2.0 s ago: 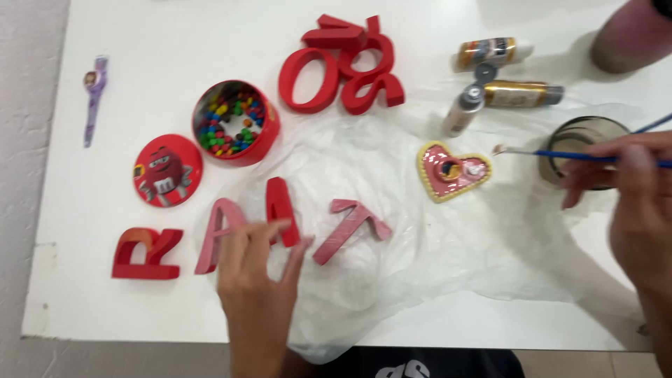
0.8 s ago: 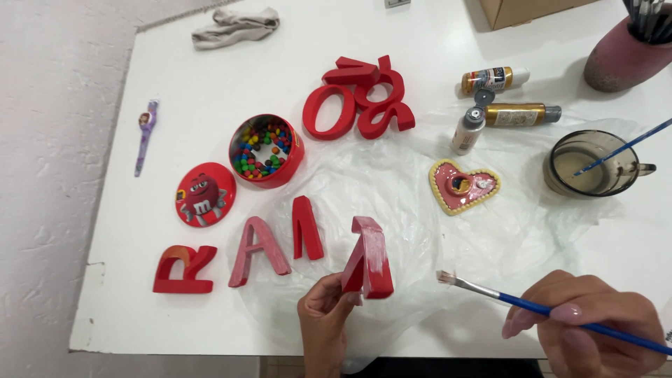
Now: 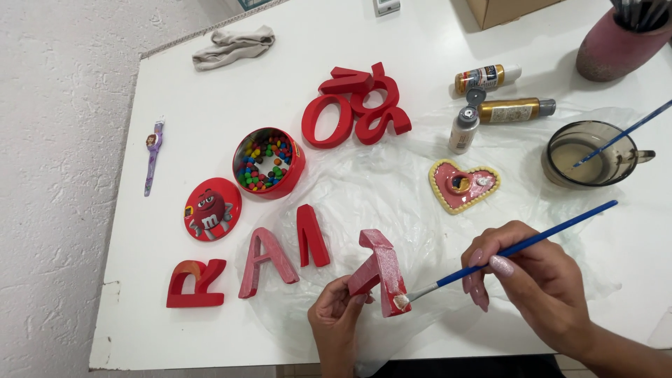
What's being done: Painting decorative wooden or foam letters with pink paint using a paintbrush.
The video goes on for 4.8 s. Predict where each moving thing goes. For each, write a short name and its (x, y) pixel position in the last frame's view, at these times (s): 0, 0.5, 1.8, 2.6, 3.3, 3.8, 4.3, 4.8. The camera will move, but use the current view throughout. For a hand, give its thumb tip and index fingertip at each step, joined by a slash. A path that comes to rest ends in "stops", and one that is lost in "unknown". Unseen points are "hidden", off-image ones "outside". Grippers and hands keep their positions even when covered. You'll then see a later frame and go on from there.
blue-handled flat paintbrush: (511, 251) (506, 240) (442, 216) (460, 212) (463, 218) (476, 200) (539, 298) (527, 273)
pink-painted letter T: (378, 272) (378, 278) (379, 278) (379, 279) (372, 287) (378, 284) (365, 251) (371, 251)
right hand: (500, 261)/(476, 264) (495, 253)/(473, 255) (431, 231)/(419, 249) (446, 229)/(435, 246) (451, 230)/(435, 245) (461, 217)/(444, 228) (523, 294)/(505, 282) (487, 268)/(477, 259)

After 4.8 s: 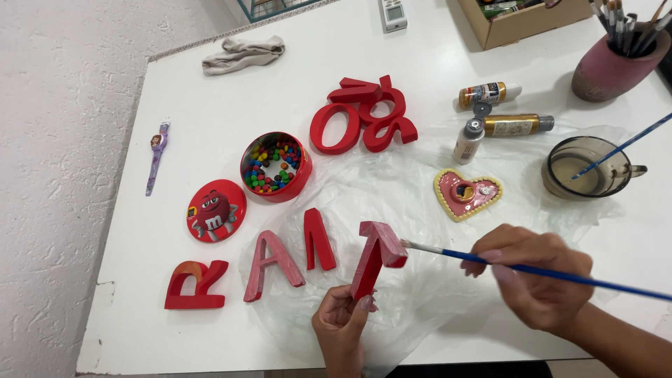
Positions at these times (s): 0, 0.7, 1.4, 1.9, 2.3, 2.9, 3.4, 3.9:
blue-handled flat paintbrush: (536, 270) (533, 258) (533, 253) (532, 257) (530, 239) (518, 238) (552, 296) (575, 267)
pink-painted letter T: (375, 255) (375, 256) (372, 257) (372, 257) (373, 260) (371, 260) (378, 245) (383, 236)
left hand: (368, 297)/(363, 291) (369, 298)/(363, 291) (366, 298)/(361, 292) (366, 299)/(361, 293) (366, 300)/(362, 293) (366, 300)/(360, 293) (365, 290)/(352, 295) (393, 277)/(374, 278)
right hand: (496, 266)/(487, 257) (495, 267)/(475, 259) (498, 258)/(476, 251) (494, 263)/(470, 259) (512, 242)/(493, 242) (491, 245)/(474, 242) (526, 284)/(510, 269) (558, 256)/(561, 247)

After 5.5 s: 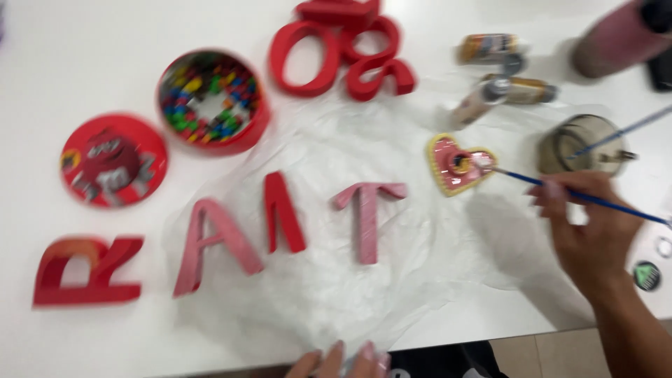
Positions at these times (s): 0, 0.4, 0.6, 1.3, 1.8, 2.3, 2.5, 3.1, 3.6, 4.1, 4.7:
blue-handled flat paintbrush: (575, 194) (576, 215) (576, 231) (577, 278) (486, 284) (448, 268) (441, 266) (485, 153) (448, 141) (442, 127) (433, 125)

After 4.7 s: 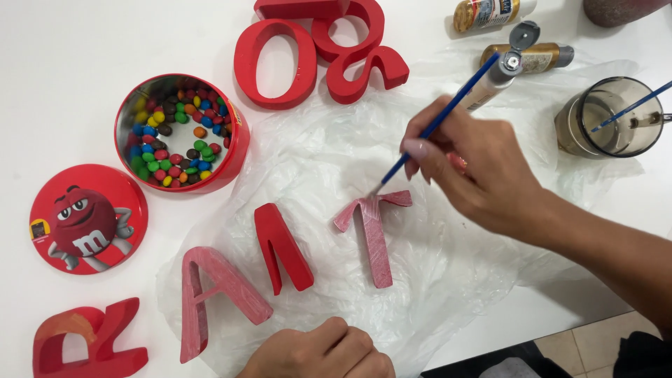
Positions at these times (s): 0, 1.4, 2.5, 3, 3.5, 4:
blue-handled flat paintbrush: (437, 123) (440, 124) (436, 158) (427, 197) (430, 166) (435, 196)
left hand: (379, 339)/(358, 364) (389, 344)/(358, 366) (357, 339)/(359, 368) (349, 340)/(358, 369) (348, 341)/(359, 370) (355, 338)/(358, 368)
right hand: (410, 144)/(411, 151) (416, 145)/(415, 151) (420, 180)/(415, 187) (418, 204)/(411, 207) (415, 184)/(410, 191) (427, 217)/(416, 219)

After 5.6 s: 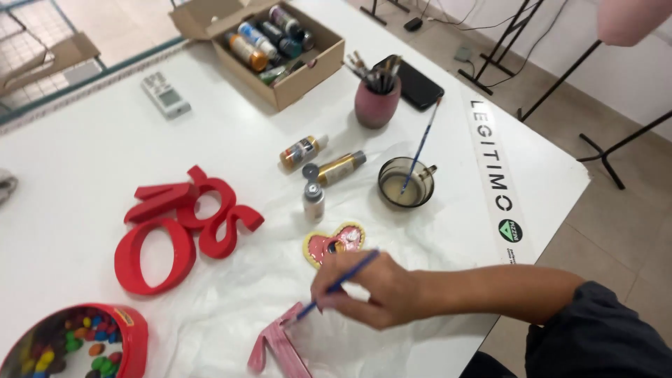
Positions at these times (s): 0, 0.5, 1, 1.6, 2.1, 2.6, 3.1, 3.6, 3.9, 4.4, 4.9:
blue-handled flat paintbrush: (331, 288) (386, 361) (399, 360) (406, 360) (367, 352) (357, 350) (362, 358) (394, 336) (415, 314) (444, 274) (451, 310)
right hand: (323, 301)/(320, 299) (363, 363)/(360, 351) (381, 372)/(373, 351) (386, 362)/(381, 348) (347, 350)/(353, 343) (337, 349)/(340, 343) (345, 354)/(351, 349) (370, 339)/(357, 323) (393, 313)/(380, 305) (451, 272)/(434, 275) (455, 306)/(438, 307)

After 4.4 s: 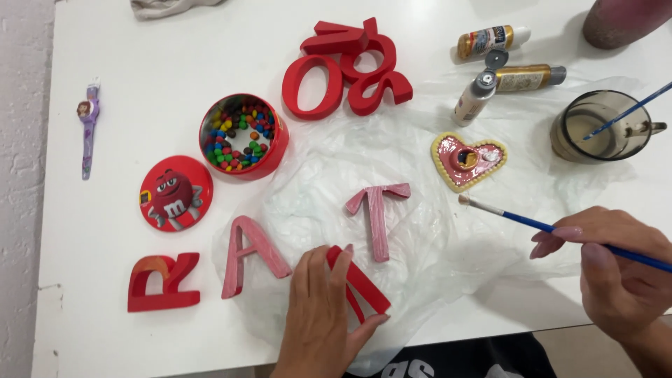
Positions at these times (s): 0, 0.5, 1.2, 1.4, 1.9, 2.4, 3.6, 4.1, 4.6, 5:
blue-handled flat paintbrush: (578, 237) (555, 274) (557, 270) (556, 267) (476, 262) (489, 242) (590, 160) (514, 216) (508, 206) (513, 199)
narrow red letter V: (358, 283) (355, 291) (392, 272) (398, 281) (412, 279) (410, 278) (407, 279) stops
left hand: (388, 314)/(350, 253) (289, 292)/(338, 257) (401, 312)/(372, 285) (387, 305)/(361, 286) (393, 308)/(375, 296) stops
right hand: (590, 239)/(563, 232) (564, 274)/(541, 265) (546, 273)/(536, 265) (542, 268)/(534, 263) (471, 264)/(459, 268) (479, 248)/(471, 250) (564, 147)/(567, 156) (510, 217)/(496, 223) (499, 211)/(488, 217) (509, 199)/(499, 208)

